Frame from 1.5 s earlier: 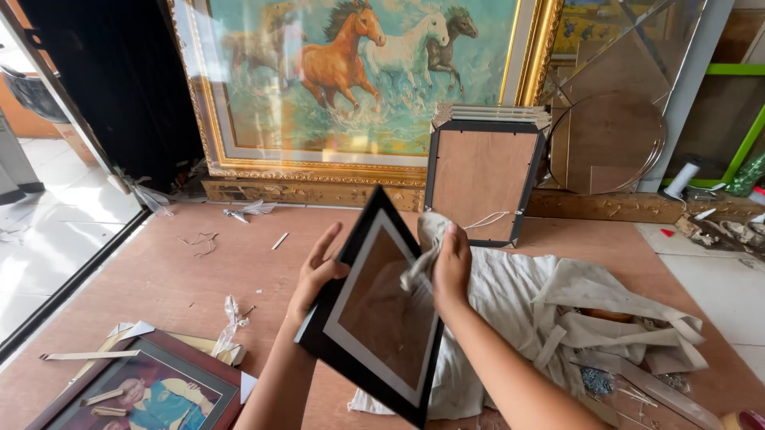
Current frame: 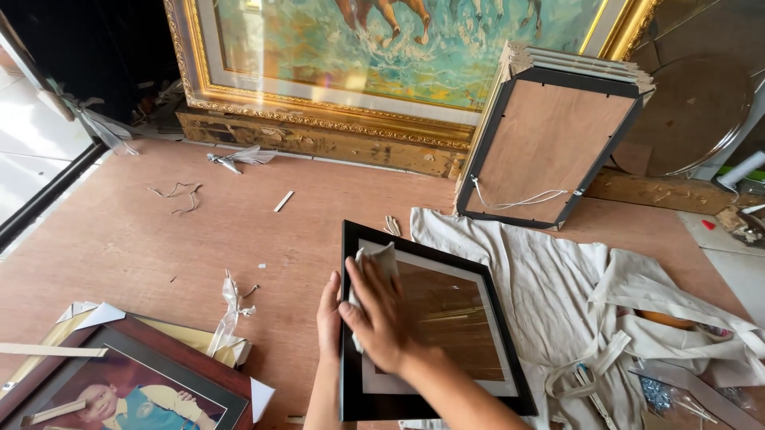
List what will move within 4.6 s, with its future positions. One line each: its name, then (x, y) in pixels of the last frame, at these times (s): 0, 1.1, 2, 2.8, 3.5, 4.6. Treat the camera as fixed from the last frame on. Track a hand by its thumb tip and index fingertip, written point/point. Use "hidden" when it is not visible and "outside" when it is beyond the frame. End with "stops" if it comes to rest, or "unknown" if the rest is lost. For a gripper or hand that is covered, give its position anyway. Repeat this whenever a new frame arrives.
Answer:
black picture frame with white mat: (433, 322) (448, 331) (448, 328) (499, 324) (472, 302) (451, 318)
small off-white rag: (373, 281) (382, 326) (521, 351) (571, 365) (629, 382) (629, 382)
left hand: (337, 274)/(360, 262) (361, 279)/(373, 290) (373, 281)/(386, 283) (382, 287)/(386, 296) (337, 259)/(355, 251) (401, 334)/(377, 316)
right hand: (344, 302)/(349, 258) (361, 352)/(372, 287) (529, 367)/(523, 340) (616, 313)/(584, 325) (596, 323)/(557, 308) (605, 344)/(565, 321)

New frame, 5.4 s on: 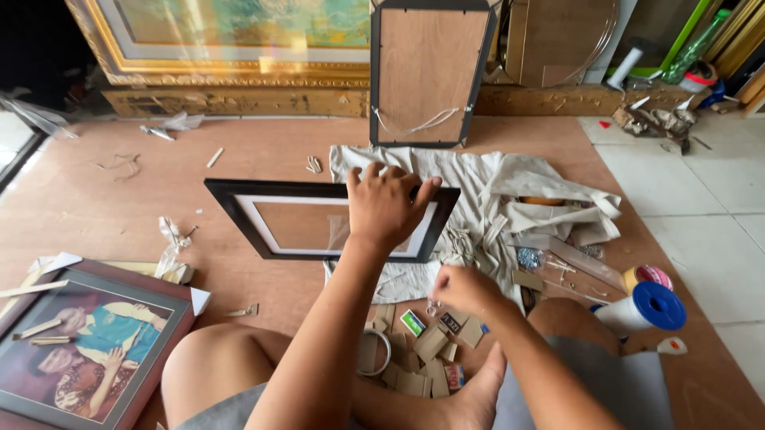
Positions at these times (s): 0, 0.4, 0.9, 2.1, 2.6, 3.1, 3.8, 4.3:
black picture frame with white mat: (332, 222) (331, 231) (335, 234) (346, 225) (343, 222) (340, 226) (348, 222) (346, 220)
blue and metal stapler: (495, 297) (495, 297) (495, 297) (495, 297) (495, 297) (495, 297) (490, 275) (487, 259)
brown cardboard corner piece: (430, 344) (425, 345) (469, 221) (460, 197) (457, 189) (455, 195) (456, 187) (456, 182)
left hand: (434, 182)/(415, 193) (442, 192)/(421, 206) (453, 193)/(418, 224) (449, 202)/(443, 187) (451, 192)/(437, 182) (451, 199)/(439, 188) (454, 191)/(443, 186) (451, 185)/(439, 183)
right hand: (431, 295)/(436, 290) (428, 351)/(429, 327) (461, 229)/(467, 232) (450, 203)/(461, 201) (431, 231)/(467, 198) (452, 219)/(466, 194) (468, 219)/(472, 209) (476, 269)/(483, 261)

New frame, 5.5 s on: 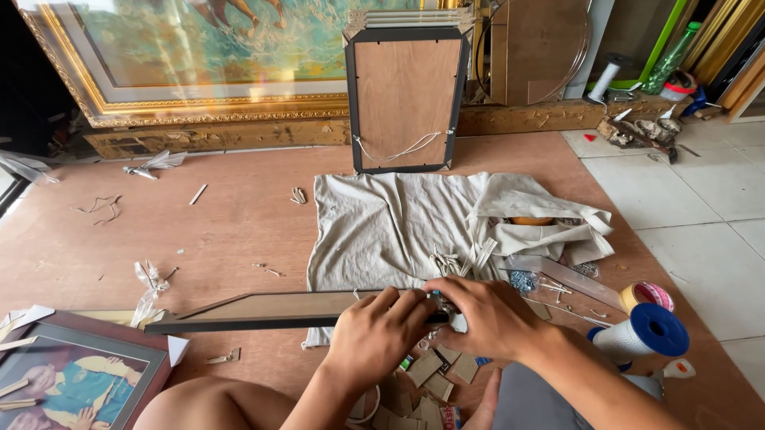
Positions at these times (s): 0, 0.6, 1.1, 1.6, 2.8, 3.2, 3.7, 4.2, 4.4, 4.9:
black picture frame with white mat: (305, 311) (302, 317) (300, 316) (284, 272) (300, 268) (296, 267) (304, 268) (311, 261) (310, 261) (314, 256)
blue and metal stapler: (445, 303) (443, 320) (439, 327) (428, 256) (451, 254) (442, 253) (447, 250) (443, 250) stops
brown cardboard corner piece: hidden hidden hidden (412, 266) (403, 258) (402, 261) (405, 247) (407, 242) (409, 241) (411, 231)
left hand: (426, 322)/(430, 303) (425, 332)/(426, 320) (423, 332)/(427, 317) (406, 279)/(403, 266) (408, 258)/(401, 246) (404, 254)/(400, 249) (409, 238)/(403, 237) (410, 235)/(409, 225) (410, 235)/(408, 224) (405, 227)/(404, 217)
right hand: (425, 334)/(425, 290) (426, 346)/(426, 303) (424, 356)/(426, 312) (411, 290)/(407, 251) (413, 248)/(418, 239) (417, 255)/(414, 249) (415, 247)/(420, 244) (417, 239)/(414, 228) (413, 248)/(409, 225) (408, 239)/(410, 231)

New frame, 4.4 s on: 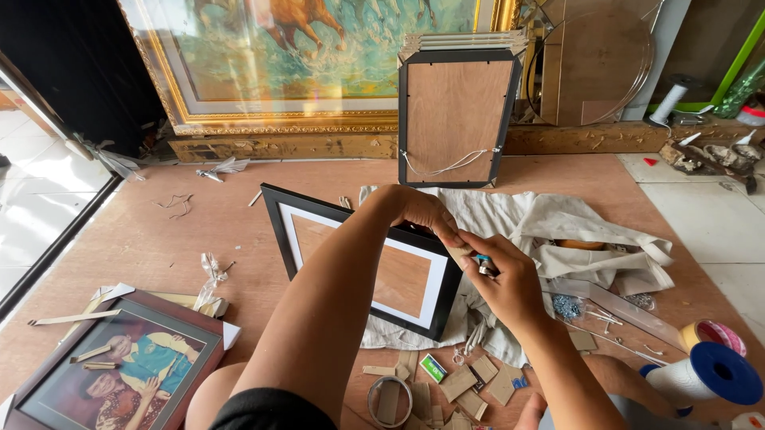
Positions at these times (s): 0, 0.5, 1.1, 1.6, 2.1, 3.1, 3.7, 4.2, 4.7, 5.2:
black picture frame with white mat: (363, 264) (369, 259) (353, 265) (336, 268) (336, 272) (342, 269) (378, 261) (376, 222) (374, 271) (369, 269)
blue and metal stapler: (486, 268) (489, 263) (497, 292) (460, 286) (449, 290) (455, 281) (516, 264) (514, 303) (504, 351) (468, 348)
brown cardboard corner piece: (460, 252) (462, 242) (454, 274) (444, 299) (442, 302) (443, 290) (492, 257) hidden hidden hidden
left hand: (461, 246)/(458, 236) (457, 238)/(456, 229) (453, 273)/(443, 258) (436, 297)/(436, 283) (436, 299)/(433, 287) (448, 297)/(443, 262) (294, 217)/(239, 210) (388, 158)/(327, 190) (439, 239)/(399, 224) (437, 232)/(396, 220)
right hand: (465, 258)/(463, 236) (460, 249)/(462, 242) (485, 255)/(471, 245) (452, 317)/(443, 273) (446, 318)/(434, 279) (441, 297)/(438, 274) (504, 256)/(498, 252) (504, 257)/(505, 260) (450, 378)/(465, 353) (459, 373)/(464, 364)

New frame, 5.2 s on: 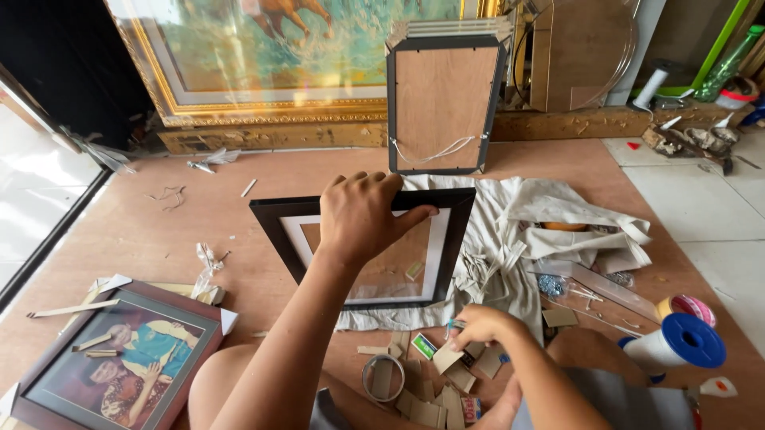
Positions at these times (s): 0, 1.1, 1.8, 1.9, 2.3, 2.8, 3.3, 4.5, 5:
black picture frame with white mat: (366, 251) (382, 252) (382, 253) (382, 252) (378, 251) (377, 248) (378, 250) (384, 261) (376, 281)
blue and metal stapler: (460, 326) (492, 239) (503, 227) (510, 228) (468, 239) (465, 241) (487, 233) (516, 238) (531, 291)
brown cardboard corner piece: (448, 356) (494, 191) (508, 182) (514, 179) (510, 172) (504, 167) (505, 168) (513, 200) (552, 254)
left hand: (429, 215)/(390, 204) (465, 157)/(428, 217) (471, 194)/(451, 179) (471, 193)/(451, 178) (470, 188)/(449, 179) (477, 188)/(445, 186) (479, 192)/(442, 192) (486, 219)/(475, 205) (495, 257)/(483, 240)
right hand: (453, 350)/(457, 341) (474, 208)/(479, 195) (477, 203)/(488, 199) (479, 213)/(494, 216) (452, 235)/(476, 197) (454, 238)/(491, 189) (473, 224)/(490, 187) (485, 219)/(499, 210) (517, 225)/(506, 246)

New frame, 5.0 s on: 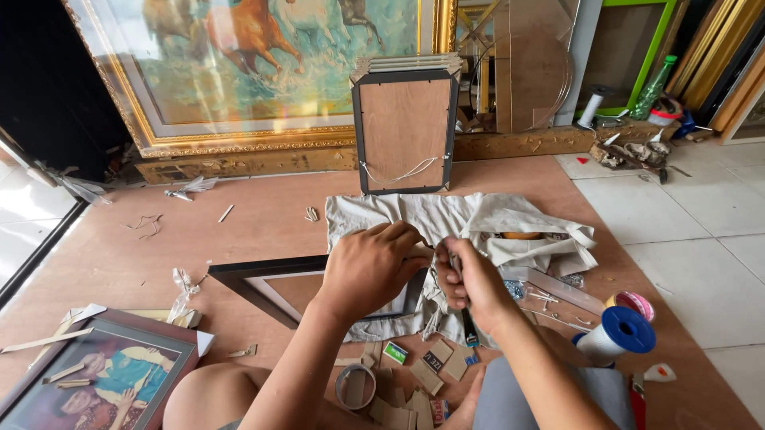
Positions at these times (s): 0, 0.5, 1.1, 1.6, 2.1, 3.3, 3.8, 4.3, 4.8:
black picture frame with white mat: (323, 290) (310, 313) (316, 360) (316, 369) (318, 367) (307, 307) (319, 300) (330, 292) (335, 284)
blue and metal stapler: (461, 293) (461, 306) (436, 359) (432, 375) (431, 364) (450, 270) (446, 246) (453, 261) (440, 264)
brown cardboard corner piece: (422, 252) (423, 301) hidden hidden hidden (411, 290) (416, 275) (415, 263) (417, 254)
left hand: (424, 264)/(414, 250) (424, 313)/(418, 296) (429, 389)/(424, 364) (425, 402)/(422, 377) (424, 403)/(416, 378) (409, 290)/(398, 283) (409, 262)/(401, 261) (417, 254)/(413, 248) (412, 234)/(410, 233)
right hand: (447, 236)/(440, 255) (444, 281)/(440, 300) (431, 396)/(424, 341) (418, 420)/(424, 358) (417, 420)/(431, 372) (421, 279)/(422, 275) (429, 261)/(428, 261) (422, 256)/(426, 255) (415, 256)/(410, 236)

